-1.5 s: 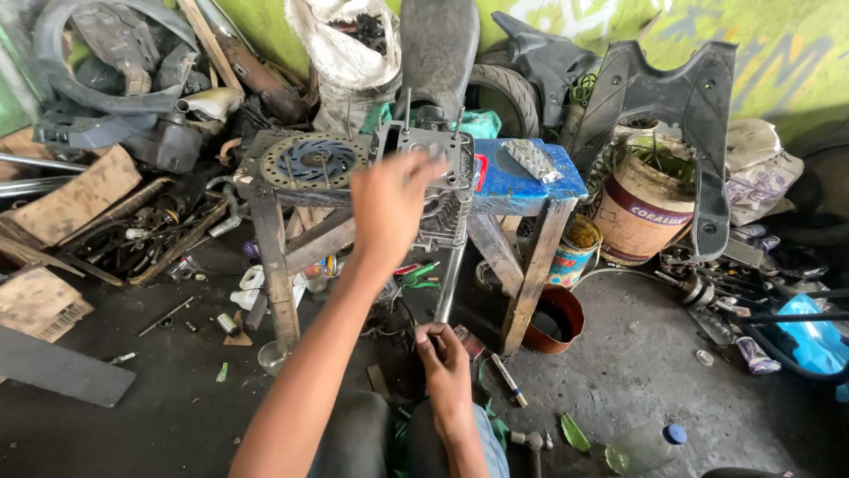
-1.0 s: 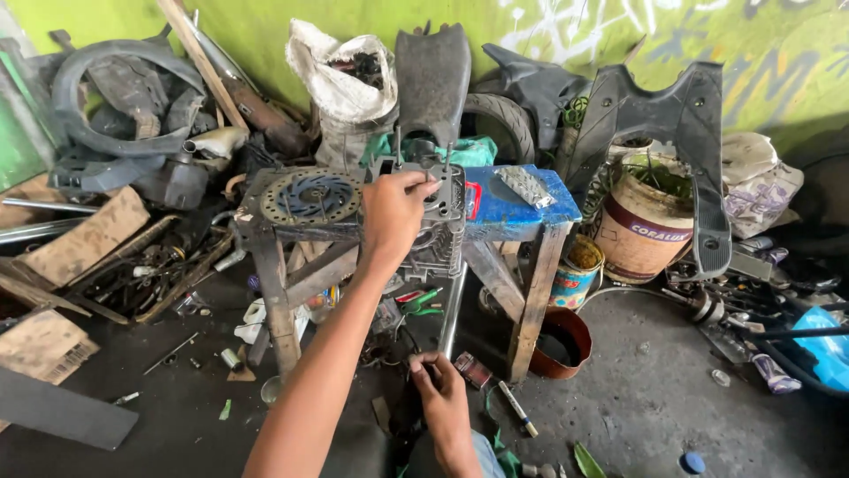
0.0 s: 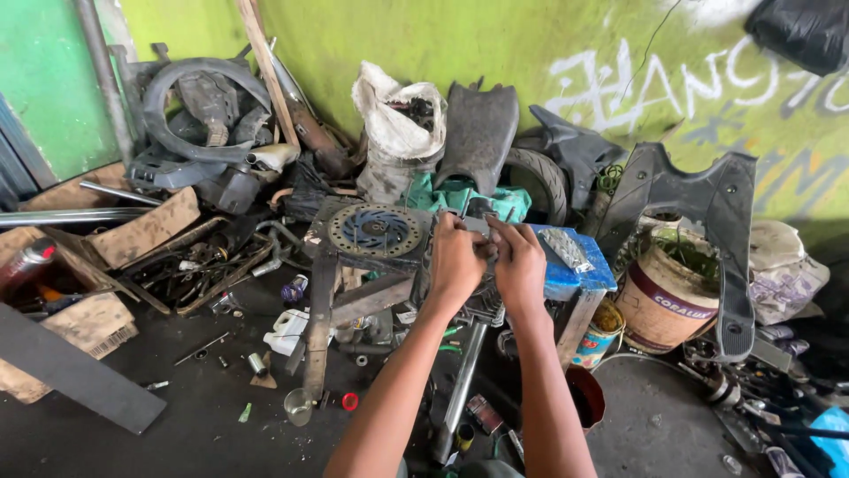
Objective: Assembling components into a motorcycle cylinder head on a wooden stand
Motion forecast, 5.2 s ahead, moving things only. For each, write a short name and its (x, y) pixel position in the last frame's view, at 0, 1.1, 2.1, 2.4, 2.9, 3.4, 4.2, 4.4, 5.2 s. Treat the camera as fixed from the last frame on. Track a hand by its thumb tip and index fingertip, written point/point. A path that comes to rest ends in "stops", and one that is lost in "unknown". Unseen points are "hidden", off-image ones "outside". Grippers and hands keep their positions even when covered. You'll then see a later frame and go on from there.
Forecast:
silver finned cylinder head: (478, 266) (461, 269) (456, 262) (470, 267) stops
small metal engine valve: hidden hidden hidden hidden (445, 327) (462, 341) (470, 380) (466, 382) (454, 366)
black piece of sandpaper: hidden hidden (497, 301) (494, 291) (490, 360) (485, 370) (473, 367) (473, 366) (474, 374)
left hand: (493, 247)/(485, 248) (422, 304)/(434, 295) (419, 302)/(416, 299) (427, 318)/(403, 299) (444, 338)/(446, 324) (452, 347)/(460, 335) (469, 389)/(472, 377) (461, 396)/(466, 384) (437, 392)/(445, 366)
right hand: (497, 238)/(485, 220) (486, 274)/(469, 251) (460, 225)/(467, 217) (519, 188)/(511, 203) (523, 326)/(483, 324) (503, 359)/(498, 358) (475, 377)/(471, 363) stops

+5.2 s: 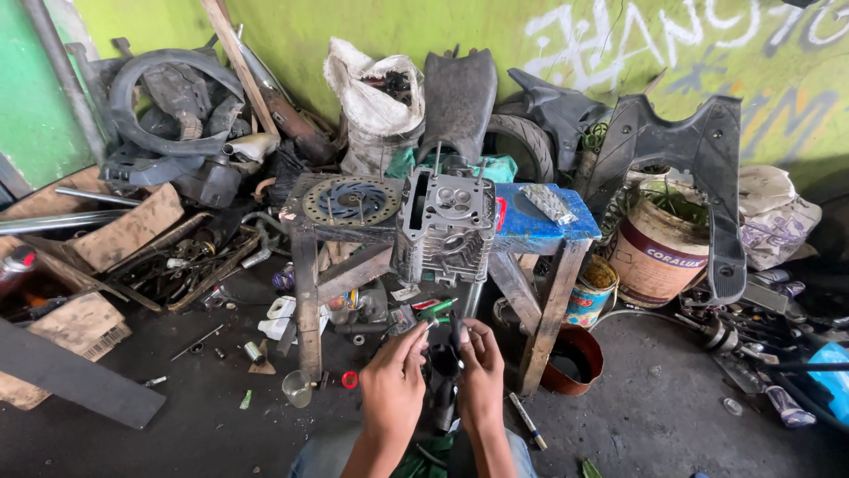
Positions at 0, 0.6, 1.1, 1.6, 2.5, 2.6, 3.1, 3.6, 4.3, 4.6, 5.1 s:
small metal engine valve: (432, 324) (436, 335) (432, 335) (424, 326) (396, 300) (349, 299) (393, 378) (399, 374) (450, 322) (461, 314) (464, 345)
black piece of sandpaper: (456, 332) (444, 333) (468, 342) (453, 340) (415, 341) (417, 363) (423, 434) (431, 431) (473, 346) (457, 315) (468, 335)
left hand: (418, 350)/(423, 324) (426, 359)/(431, 333) (424, 345)/(425, 339) (412, 339)/(412, 327) (386, 314)/(395, 311) (352, 310)/(363, 323) (388, 375)/(378, 383) (393, 369)/(388, 379) (439, 334)/(429, 341) (451, 332)/(443, 336) (461, 360)/(458, 355)
right hand: (462, 336)/(456, 324) (444, 335)/(448, 330) (489, 327)/(475, 330) (452, 341)/(456, 336) (418, 358)/(414, 359) (460, 355)/(453, 346) (423, 446)/(423, 426) (426, 434)/(436, 423) (497, 351)/(487, 334) (496, 334)/(494, 312) (476, 334)/(473, 325)

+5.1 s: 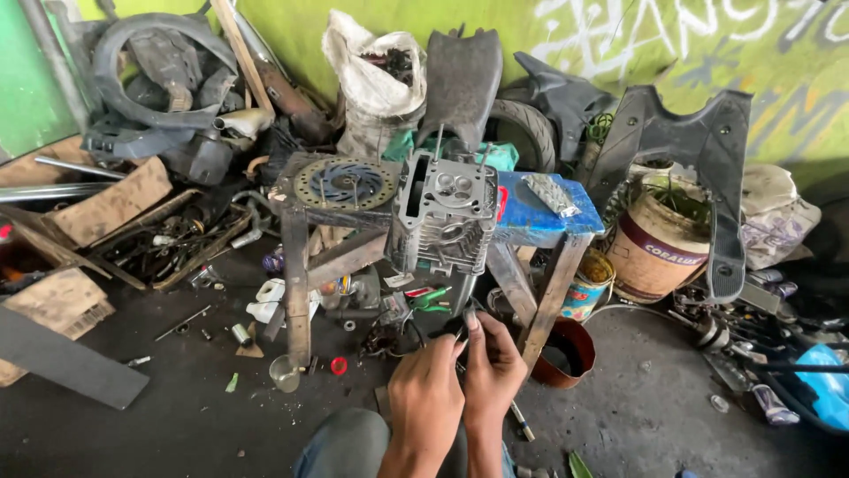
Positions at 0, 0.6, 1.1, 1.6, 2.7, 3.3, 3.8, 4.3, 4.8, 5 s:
small metal engine valve: (460, 337) (458, 326) (448, 323) (452, 332) (447, 327) (381, 316) (387, 313) (448, 343) (459, 336) (456, 333)
black piece of sandpaper: (464, 327) (463, 332) (450, 327) (457, 324) (464, 344) (437, 367) (445, 351) (449, 329) (469, 344) (470, 342)
left hand: (456, 352)/(454, 346) (442, 344)/(442, 345) (433, 341)/(433, 342) (445, 348)/(442, 347) (440, 343)/(450, 362) (423, 334)/(412, 340) (392, 330)/(406, 348) (445, 364)/(441, 370) (447, 360)/(451, 358) (447, 356)/(451, 359)
right hand: (473, 326)/(470, 317) (486, 332)/(484, 319) (474, 333)/(461, 316) (463, 338)/(466, 318) (493, 328)/(483, 321) (456, 338)/(444, 338) (493, 330)/(481, 335) (461, 345)/(455, 334) (486, 331)/(481, 326) (492, 329)/(489, 321)

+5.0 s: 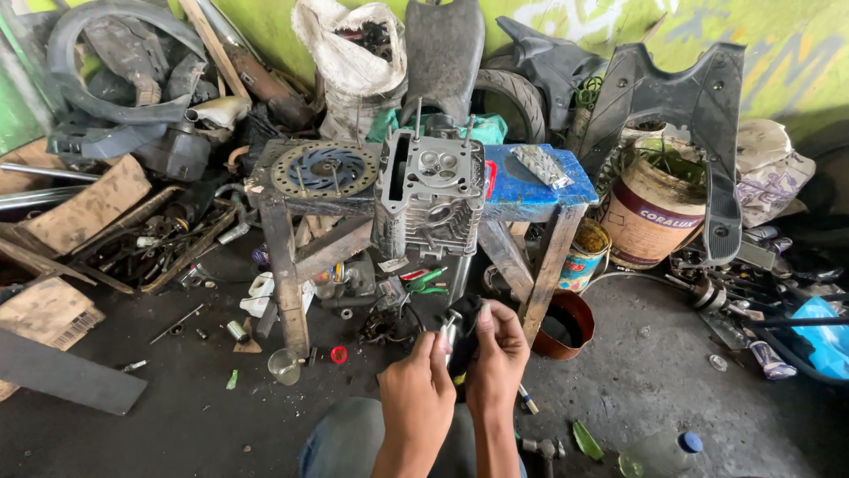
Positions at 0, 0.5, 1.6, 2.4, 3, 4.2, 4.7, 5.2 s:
small metal engine valve: (448, 323) (453, 321) (461, 321) (463, 332) (463, 350) (402, 331) (379, 319) (431, 335)
black piece of sandpaper: (464, 329) (454, 323) (453, 328) (446, 337) (476, 352) (427, 353) (432, 342) (444, 335)
left hand: (441, 347)/(444, 350) (435, 333)/(446, 364) (447, 337)/(459, 363) (451, 343)/(461, 359) (447, 374)/(461, 348) (412, 341)/(422, 328) (364, 331)/(373, 319) (416, 351)/(430, 335)
right hand: (486, 314)/(482, 306) (467, 321)/(465, 311) (473, 324)/(464, 313) (447, 337)/(444, 325) (493, 321)/(468, 328) (408, 359)/(402, 347) (440, 329)/(432, 313) (459, 328)/(455, 304)

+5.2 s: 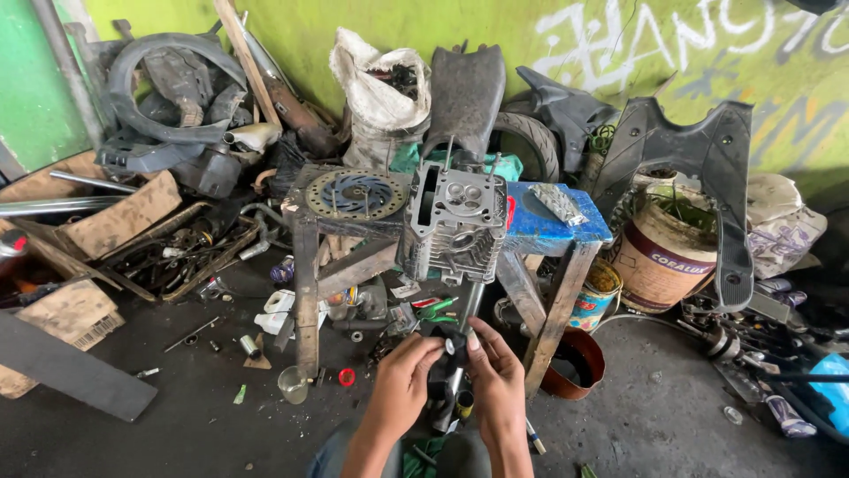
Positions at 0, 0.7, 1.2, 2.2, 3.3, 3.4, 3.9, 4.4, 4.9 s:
small metal engine valve: (447, 347) (411, 340) (431, 336) (442, 339) (438, 325) (441, 326) (453, 337) (467, 350) (458, 359)
black piece of sandpaper: (458, 349) (442, 354) (453, 327) (463, 337) (458, 333) (460, 333) (463, 342) (477, 347) (463, 346)
left hand: (432, 360)/(447, 346) (424, 346)/(421, 347) (420, 350)/(422, 321) (436, 357)/(430, 351) (429, 342)/(437, 365) (431, 341)/(440, 364) (456, 361)/(461, 352) (454, 368)/(453, 369) (461, 377)/(449, 371)
right hand: (472, 343)/(470, 321) (437, 368)/(435, 365) (449, 347)/(445, 333) (454, 345)/(457, 331) (489, 329)/(446, 337) (487, 335)/(464, 324) (472, 341)/(463, 332) (492, 342)/(481, 331) (482, 350)/(467, 357)

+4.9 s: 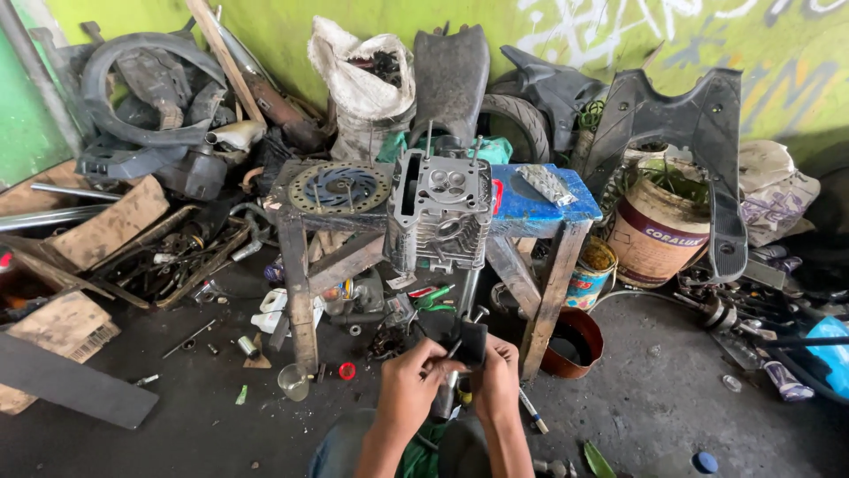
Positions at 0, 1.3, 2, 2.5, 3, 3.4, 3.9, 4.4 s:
small metal engine valve: (452, 351) (320, 313) hidden hidden (377, 180) (388, 186) stops
black piece of sandpaper: (458, 337) (452, 345) (453, 215) (460, 203) (450, 184) (445, 189) (446, 191) (456, 191)
left hand: (457, 369)/(444, 363) (318, 317)/(342, 320) unknown
right hand: (477, 340)/(463, 348) (467, 329)/(452, 339) (483, 199)/(464, 204) (456, 202)/(461, 199) (449, 203)/(454, 191) (458, 201)/(463, 191) (455, 209)/(463, 199) (467, 185)/(467, 177)

